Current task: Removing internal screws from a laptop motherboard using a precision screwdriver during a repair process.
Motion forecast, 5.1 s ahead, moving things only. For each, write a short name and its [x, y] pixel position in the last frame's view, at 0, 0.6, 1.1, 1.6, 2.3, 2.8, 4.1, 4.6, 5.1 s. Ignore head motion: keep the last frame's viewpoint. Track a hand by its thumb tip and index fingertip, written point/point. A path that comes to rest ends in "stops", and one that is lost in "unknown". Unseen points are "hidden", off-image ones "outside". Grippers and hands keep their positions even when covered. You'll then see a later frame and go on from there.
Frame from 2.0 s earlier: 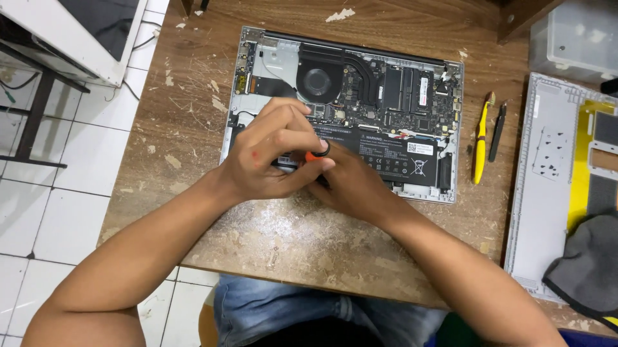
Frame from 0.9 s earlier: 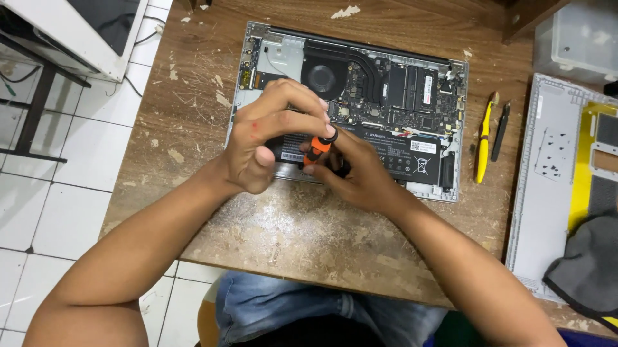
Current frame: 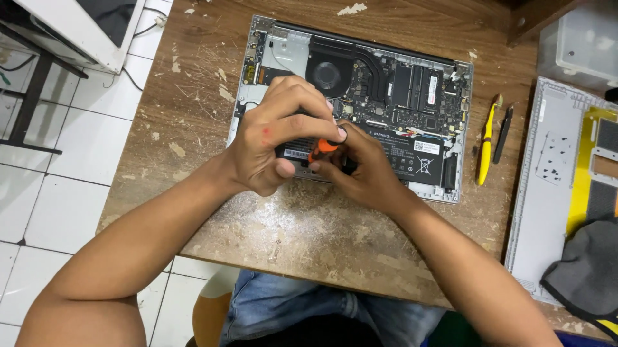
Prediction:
left hand: [284, 171]/[342, 139] [290, 162]/[336, 130] [287, 166]/[335, 131] [292, 160]/[336, 124] [293, 173]/[334, 134] [297, 166]/[336, 130] [304, 168]/[337, 130] [300, 175]/[335, 134] [304, 165]/[335, 128]
right hand: [310, 163]/[317, 151] [318, 161]/[306, 145] [315, 162]/[316, 150] [311, 163]/[320, 146] [312, 165]/[315, 152] [312, 166]/[312, 145] [317, 166]/[325, 172] [307, 171]/[306, 145] [310, 168]/[303, 146]

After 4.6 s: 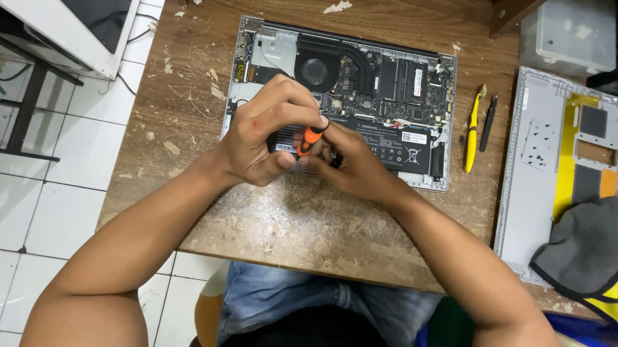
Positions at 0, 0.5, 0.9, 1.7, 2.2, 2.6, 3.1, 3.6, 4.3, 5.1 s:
left hand: [287, 161]/[322, 125] [291, 152]/[322, 119] [289, 154]/[320, 121] [295, 157]/[325, 121] [293, 160]/[324, 124] [295, 160]/[323, 125] [308, 126]/[323, 116] [309, 133]/[321, 123] [309, 130]/[323, 123] [331, 151]/[320, 126]
right hand: [299, 163]/[297, 138] [302, 161]/[295, 140] [309, 154]/[299, 149] [303, 156]/[307, 146] [302, 156]/[298, 130] [301, 158]/[299, 138] [311, 154]/[313, 160] [308, 149]/[302, 147] [310, 153]/[309, 160] [311, 149]/[300, 145]

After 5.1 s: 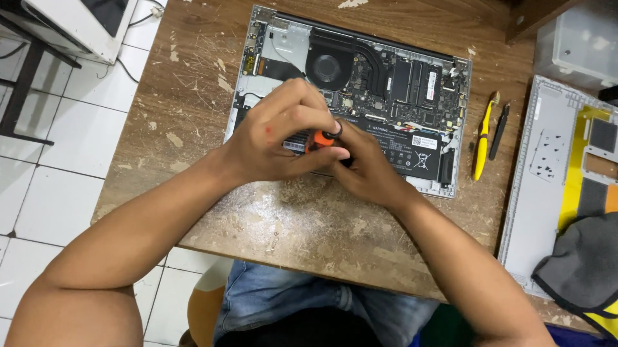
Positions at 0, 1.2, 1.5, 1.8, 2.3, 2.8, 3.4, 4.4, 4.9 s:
left hand: [346, 153]/[337, 127] [340, 150]/[339, 120] [327, 141]/[339, 122] [327, 145]/[340, 127] [326, 144]/[337, 130] [329, 138]/[337, 121] [323, 143]/[335, 130] [321, 135]/[335, 122] [326, 134]/[336, 120]
right hand: [321, 149]/[310, 144] [319, 156]/[305, 143] [314, 156]/[301, 141] [311, 155]/[308, 139] [313, 158]/[303, 135] [315, 157]/[304, 134] [314, 155]/[311, 147] [310, 156]/[320, 156] [310, 157]/[310, 150]

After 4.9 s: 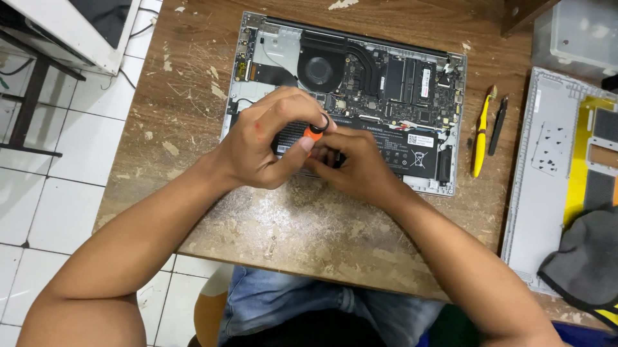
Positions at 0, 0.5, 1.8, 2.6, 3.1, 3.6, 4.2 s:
left hand: [312, 139]/[322, 124] [330, 148]/[328, 126] [328, 145]/[322, 126] [322, 142]/[325, 126] [322, 144]/[322, 125] [333, 147]/[328, 126] [316, 141]/[327, 130]
right hand: [303, 161]/[303, 154] [315, 157]/[313, 156] [304, 163]/[300, 150] [306, 163]/[304, 146] [307, 163]/[298, 147] [313, 165]/[298, 146] [309, 169]/[311, 164]

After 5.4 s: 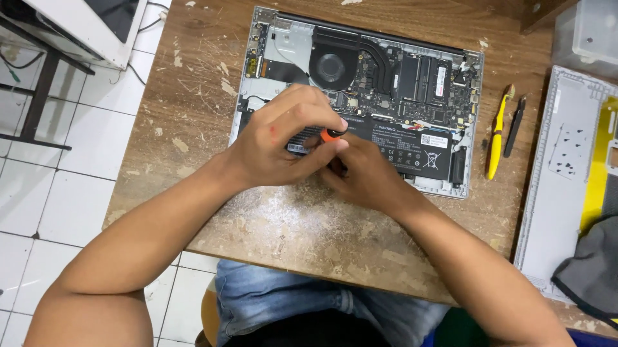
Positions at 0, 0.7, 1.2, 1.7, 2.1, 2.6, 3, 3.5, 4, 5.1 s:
left hand: [345, 144]/[346, 129] [350, 149]/[349, 131] [321, 140]/[337, 130] [348, 165]/[336, 132] [345, 151]/[339, 136] [335, 145]/[342, 139] [325, 141]/[340, 136] [345, 149]/[343, 132] [325, 139]/[340, 130] [342, 150]/[342, 132]
right hand: [314, 167]/[325, 162] [311, 167]/[323, 161] [318, 161]/[326, 159] [318, 166]/[308, 152] [318, 167]/[310, 148] [317, 164]/[310, 153] [316, 164]/[308, 145] [318, 165]/[310, 150] [324, 166]/[336, 166] [309, 167]/[321, 163]

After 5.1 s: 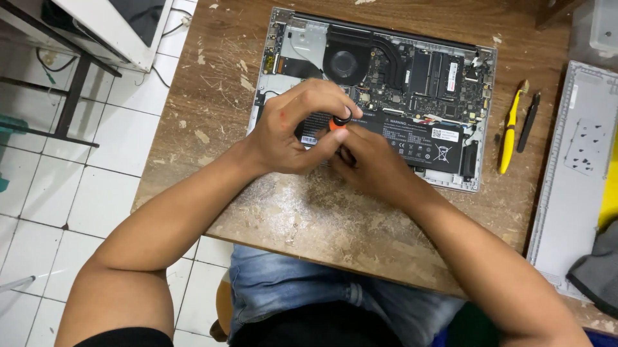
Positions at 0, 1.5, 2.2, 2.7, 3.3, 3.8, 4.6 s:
orange and black precision screwdriver: [337, 124] [329, 111] [336, 105] [359, 101] [478, 86] [574, 114] [580, 141]
left hand: [353, 134]/[353, 117] [333, 105]/[336, 94] [353, 110]/[347, 79] [367, 124]/[368, 105] [482, 98]/[485, 118] [581, 144]/[578, 140] [587, 165]/[588, 156]
right hand: [321, 156]/[333, 152] [332, 155]/[329, 133] [332, 152]/[332, 136] [334, 143]/[345, 137] [486, 124]/[484, 122] outside [615, 161]/[610, 151]

